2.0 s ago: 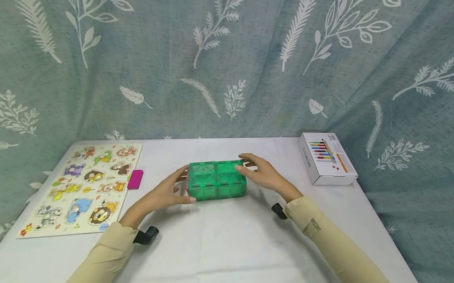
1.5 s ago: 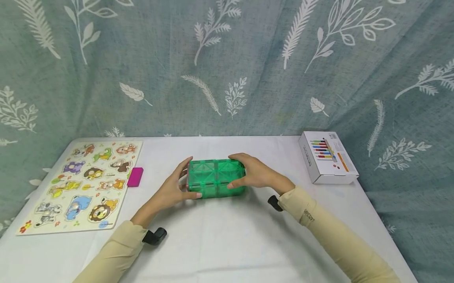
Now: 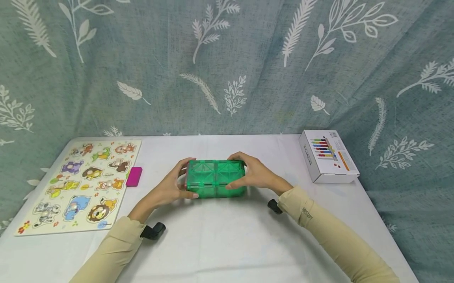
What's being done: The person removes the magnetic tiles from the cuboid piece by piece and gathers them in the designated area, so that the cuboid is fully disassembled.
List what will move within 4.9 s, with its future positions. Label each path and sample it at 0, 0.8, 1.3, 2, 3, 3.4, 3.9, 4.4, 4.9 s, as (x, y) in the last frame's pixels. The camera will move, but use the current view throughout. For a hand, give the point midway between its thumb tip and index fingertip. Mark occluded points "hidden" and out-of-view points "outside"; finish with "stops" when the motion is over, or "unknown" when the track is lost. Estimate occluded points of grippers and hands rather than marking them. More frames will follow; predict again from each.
green magnetic tile cuboid: (216, 179) (215, 179) (215, 180) (215, 180) (214, 183) (212, 185) (213, 185) (212, 188) (209, 191)
green square magnetic tile: (231, 171) (230, 171) (230, 172) (229, 170) (227, 160) (226, 161) (226, 160) (225, 155) (225, 152)
right hand: (219, 173) (219, 174) (219, 174) (218, 170) (217, 164) (212, 167) (213, 168) (212, 162) (220, 150)

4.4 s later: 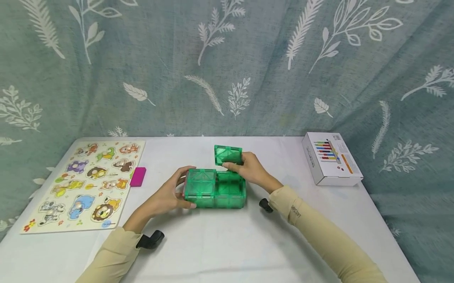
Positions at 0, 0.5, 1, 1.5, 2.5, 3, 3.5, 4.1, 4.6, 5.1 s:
green magnetic tile cuboid: (215, 189) (213, 191) (208, 195) stops
green square magnetic tile: (228, 156) (229, 153) (225, 149) (221, 147) stops
green square magnetic tile: (245, 189) (242, 191) (238, 194) (237, 195) (237, 194) (237, 195) (239, 194) (239, 193) (239, 192) (245, 193)
left hand: (187, 186) (185, 188) (180, 193) stops
right hand: (215, 163) (224, 151) (222, 149) (218, 152) (221, 154) (218, 159) (212, 170) (219, 181) (223, 182) (230, 182)

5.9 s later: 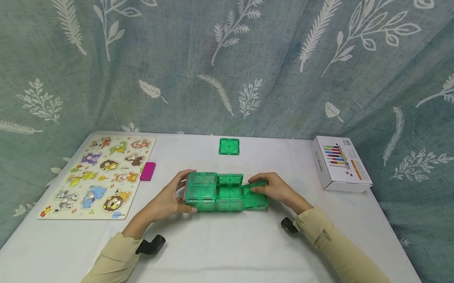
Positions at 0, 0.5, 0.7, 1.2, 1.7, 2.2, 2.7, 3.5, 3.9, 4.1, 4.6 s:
green square magnetic tile: (255, 196) (255, 197) (255, 197) (256, 197) (256, 198) (256, 197) (257, 198) (264, 184) (262, 168) (262, 161) (259, 153)
right hand: (241, 185) (241, 187) (241, 187) (242, 188) (243, 188) (245, 190) (246, 192) (257, 176) (257, 169) (257, 162) (257, 153)

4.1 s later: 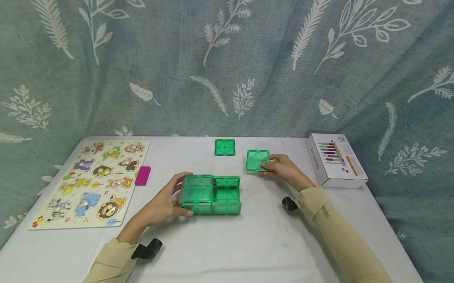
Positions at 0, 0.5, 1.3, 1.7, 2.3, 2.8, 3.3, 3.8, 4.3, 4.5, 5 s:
green square magnetic tile: (258, 161) (255, 153) (249, 148) stops
right hand: (253, 162) (253, 152) (248, 148) (248, 148) (248, 148) (250, 148) (250, 148) (243, 145) (222, 158) (218, 166) (212, 181)

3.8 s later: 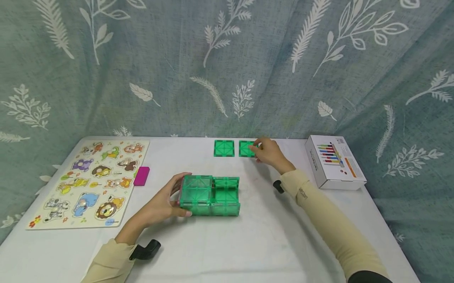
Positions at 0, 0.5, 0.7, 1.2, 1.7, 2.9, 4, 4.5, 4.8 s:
right hand: (242, 146) (221, 159) (217, 167) (212, 182) (212, 185) (213, 181) stops

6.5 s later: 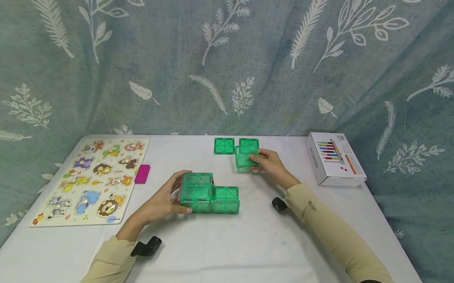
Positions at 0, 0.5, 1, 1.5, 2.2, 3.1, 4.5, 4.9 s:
green square magnetic tile: (246, 158) (268, 145) (275, 146) stops
right hand: (242, 156) (263, 147) (272, 147) (272, 147) (273, 149) (273, 153) (240, 165) (218, 187)

